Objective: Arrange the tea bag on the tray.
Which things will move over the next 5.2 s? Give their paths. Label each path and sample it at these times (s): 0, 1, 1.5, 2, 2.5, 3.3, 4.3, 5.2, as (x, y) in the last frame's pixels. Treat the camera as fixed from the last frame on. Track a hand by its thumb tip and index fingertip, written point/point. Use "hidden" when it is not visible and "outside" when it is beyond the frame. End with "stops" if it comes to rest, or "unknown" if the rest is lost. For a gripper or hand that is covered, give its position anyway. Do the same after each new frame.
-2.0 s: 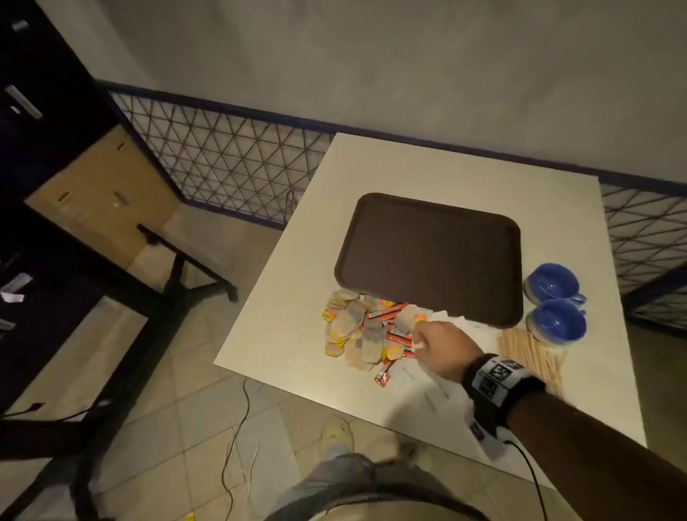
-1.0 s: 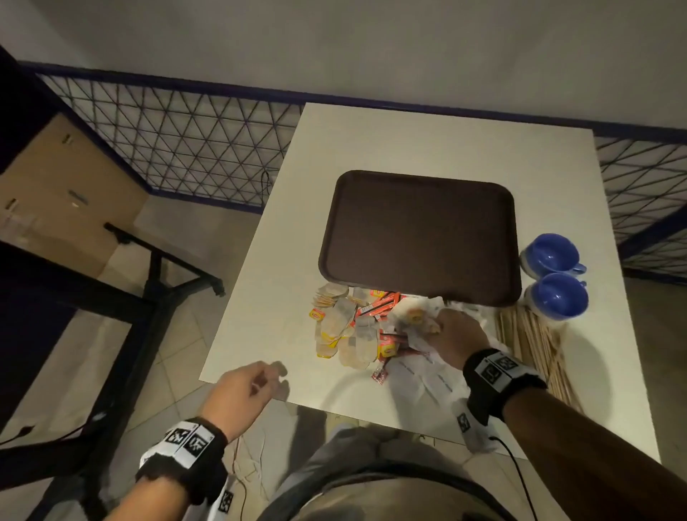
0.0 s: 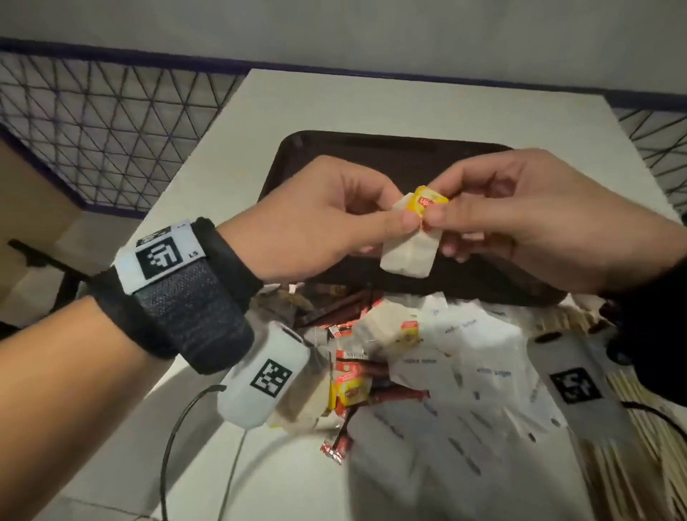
tea bag with yellow tag: (412, 236) (298, 141) (297, 145) (301, 140) (294, 145) stops
tea bag with yellow tag: (391, 325) (391, 325) (391, 325) (391, 325) (391, 325) (381, 292) (356, 217) (357, 223)
left hand: (402, 225)/(393, 243) (271, 159)/(269, 130) (157, 128)/(147, 111) (184, 143)/(175, 131) (164, 112)/(156, 102) (323, 173)/(330, 175) (350, 199)/(358, 188) (355, 203)/(354, 192)
right hand: (436, 225)/(418, 215) (298, 124)/(304, 108) (297, 142)/(300, 134) (301, 135)/(304, 117) (341, 230)/(343, 234) (370, 287)/(377, 281) (377, 230)/(369, 164) (383, 215)/(368, 165)

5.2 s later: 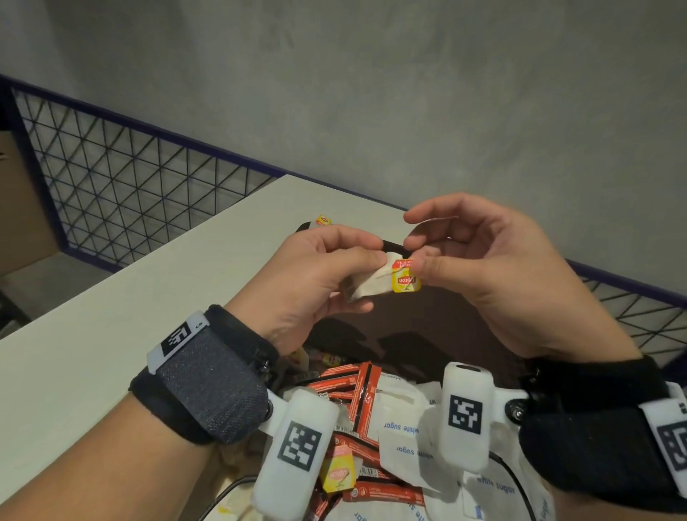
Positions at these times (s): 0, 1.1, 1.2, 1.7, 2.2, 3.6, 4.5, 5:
tea bag with yellow tag: (383, 276) (385, 272) (387, 267) (383, 250) (368, 255) (385, 251) (326, 235) (313, 231)
left hand: (385, 259)/(386, 249) (382, 257)/(373, 241) (387, 254)/(380, 243) (382, 248)/(378, 236) (361, 241)/(380, 235) (393, 273)/(384, 235) (232, 171)/(241, 168) (216, 175)/(221, 174)
right hand: (410, 271)/(408, 224) (410, 265)/(415, 231) (411, 262)/(415, 230) (401, 233)/(406, 237) (400, 245)/(392, 240) (411, 237)/(411, 247) (328, 226)/(333, 219) (322, 230)/(321, 224)

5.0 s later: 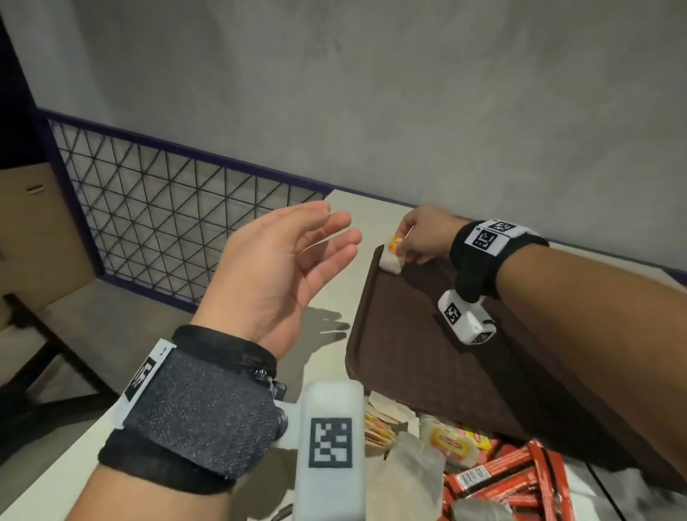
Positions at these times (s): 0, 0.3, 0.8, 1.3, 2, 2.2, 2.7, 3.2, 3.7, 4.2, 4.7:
tea bag with yellow tag: outside outside outside outside (573, 293) (562, 317) (561, 325) (515, 299) (510, 306) (522, 275) (529, 295)
left hand: (327, 210)/(330, 208) (329, 216)/(331, 214) (352, 226)/(351, 224) (411, 224)/(409, 231) (619, 274)/(608, 290) (650, 338)/(635, 330) (665, 363)/(664, 323) (583, 274)/(586, 294) (547, 268)/(559, 291) (586, 305)/(569, 268) (614, 347)/(582, 287)
right hand: (402, 255)/(400, 247) (392, 245)/(398, 224) (497, 450)/(497, 447) outside (685, 369)/(627, 332) (657, 396)/(605, 350) (665, 411)/(624, 356) (660, 330)/(631, 285) (614, 383)/(615, 306) (634, 309)/(632, 296) (651, 278)/(646, 285)

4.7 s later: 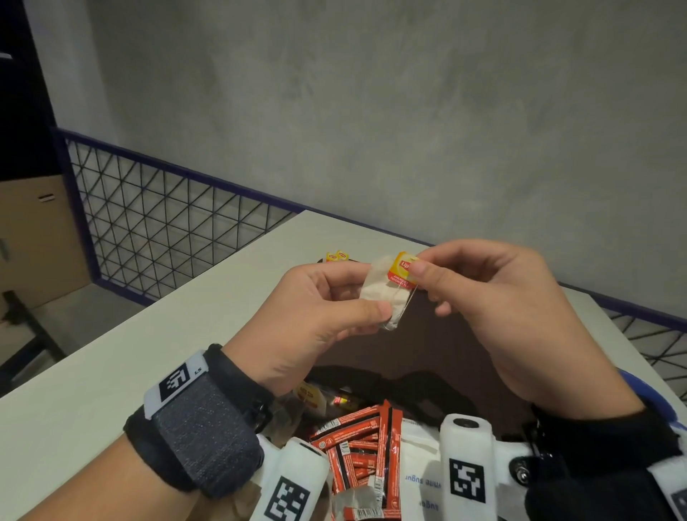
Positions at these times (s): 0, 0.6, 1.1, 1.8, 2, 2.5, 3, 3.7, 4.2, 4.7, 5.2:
tea bag with yellow tag: (389, 290) (383, 300) (384, 305) (373, 295) (371, 295) (359, 265) (367, 256) (364, 257) (357, 246) (350, 245) (387, 277)
left hand: (387, 312)/(395, 278) (369, 276)/(391, 285) (381, 281)/(403, 289) (372, 270)/(388, 281) (370, 268)/(387, 284) (351, 256)/(372, 259) (358, 271)/(371, 266) (366, 283)/(373, 261) (351, 265)/(353, 253) (352, 263)/(354, 256) (375, 288)/(382, 278)
right hand: (413, 268)/(410, 273) (408, 276)/(405, 267) (401, 278)/(399, 265) (400, 276)/(392, 282) (399, 282)/(396, 293) (379, 288)/(369, 289) (399, 271)/(385, 281) (395, 270)/(388, 270) (389, 266)/(382, 270) (373, 275)/(365, 280) (389, 270)/(380, 272)

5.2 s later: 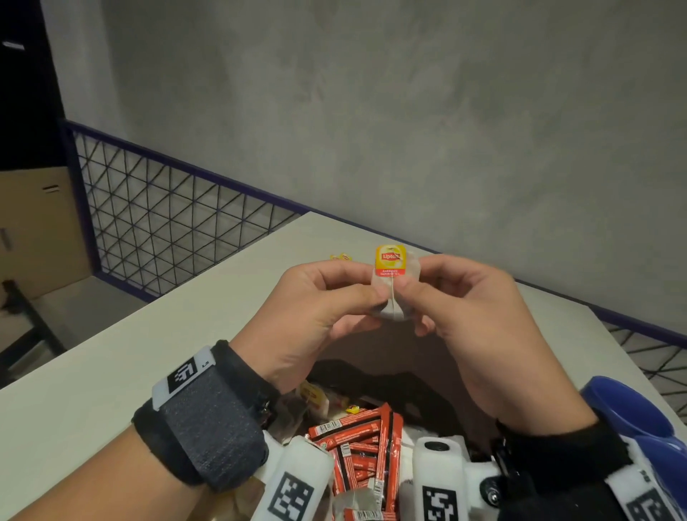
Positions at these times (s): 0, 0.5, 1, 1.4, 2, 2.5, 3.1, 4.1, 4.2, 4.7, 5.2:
tea bag with yellow tag: (394, 281) (351, 406) (351, 406) (365, 298) (343, 267) (341, 272) (342, 270) (340, 264) stops
tea bag with yellow tag: hidden hidden outside outside outside outside outside outside outside (352, 508) outside
left hand: (383, 292)/(390, 283) (373, 281)/(389, 281) (367, 274)/(378, 276) (364, 265)/(375, 275) (266, 233)/(270, 238) (266, 236)/(268, 238) (269, 237)/(271, 239) (321, 363)/(306, 351) (318, 517)/(308, 496) outside outside
right hand: (398, 275)/(388, 277) (396, 282)/(389, 286) (363, 426)/(343, 389) (371, 292)/(378, 290) (340, 267)/(340, 262) (336, 279)/(348, 262) (325, 274)/(346, 253) outside outside outside outside

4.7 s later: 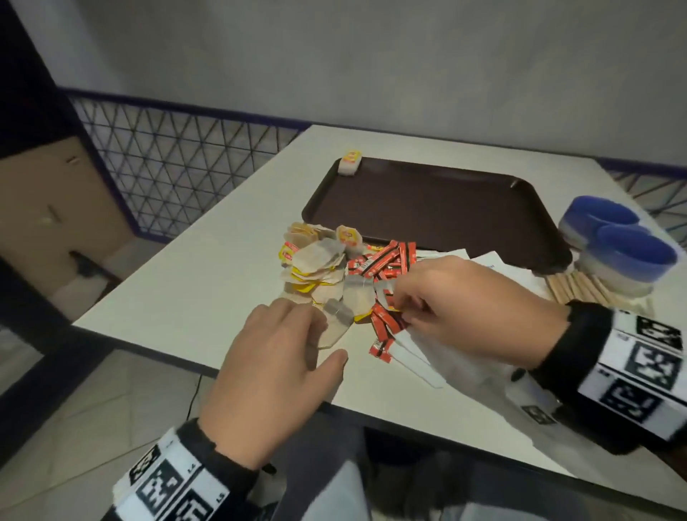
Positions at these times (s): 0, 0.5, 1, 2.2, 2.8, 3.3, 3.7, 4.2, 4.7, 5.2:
tea bag with yellow tag: (389, 294) (407, 293) (415, 292) (395, 168) (385, 159) (386, 162) (384, 164) (382, 161) (381, 154) (350, 170)
tea bag with yellow tag: (334, 322) (334, 322) (331, 349) (375, 176) (367, 176) hidden hidden hidden hidden hidden
left hand: (342, 356)/(325, 345) (328, 418)/(336, 373) (324, 342)/(323, 347) (372, 128)/(389, 133) (363, 130)/(376, 132) (366, 131)/(381, 137) (366, 132)/(384, 138) (370, 143)/(374, 128) (284, 87)/(286, 69) (269, 128)/(271, 117)
right hand: (406, 309)/(412, 316) (421, 272)/(405, 270) (410, 266)/(409, 269) (385, 135)/(387, 101) (388, 121)/(386, 120) (386, 125)/(376, 113) (385, 127)/(385, 128) (385, 123)/(384, 131) (383, 142)/(385, 141) (350, 166)/(349, 161)

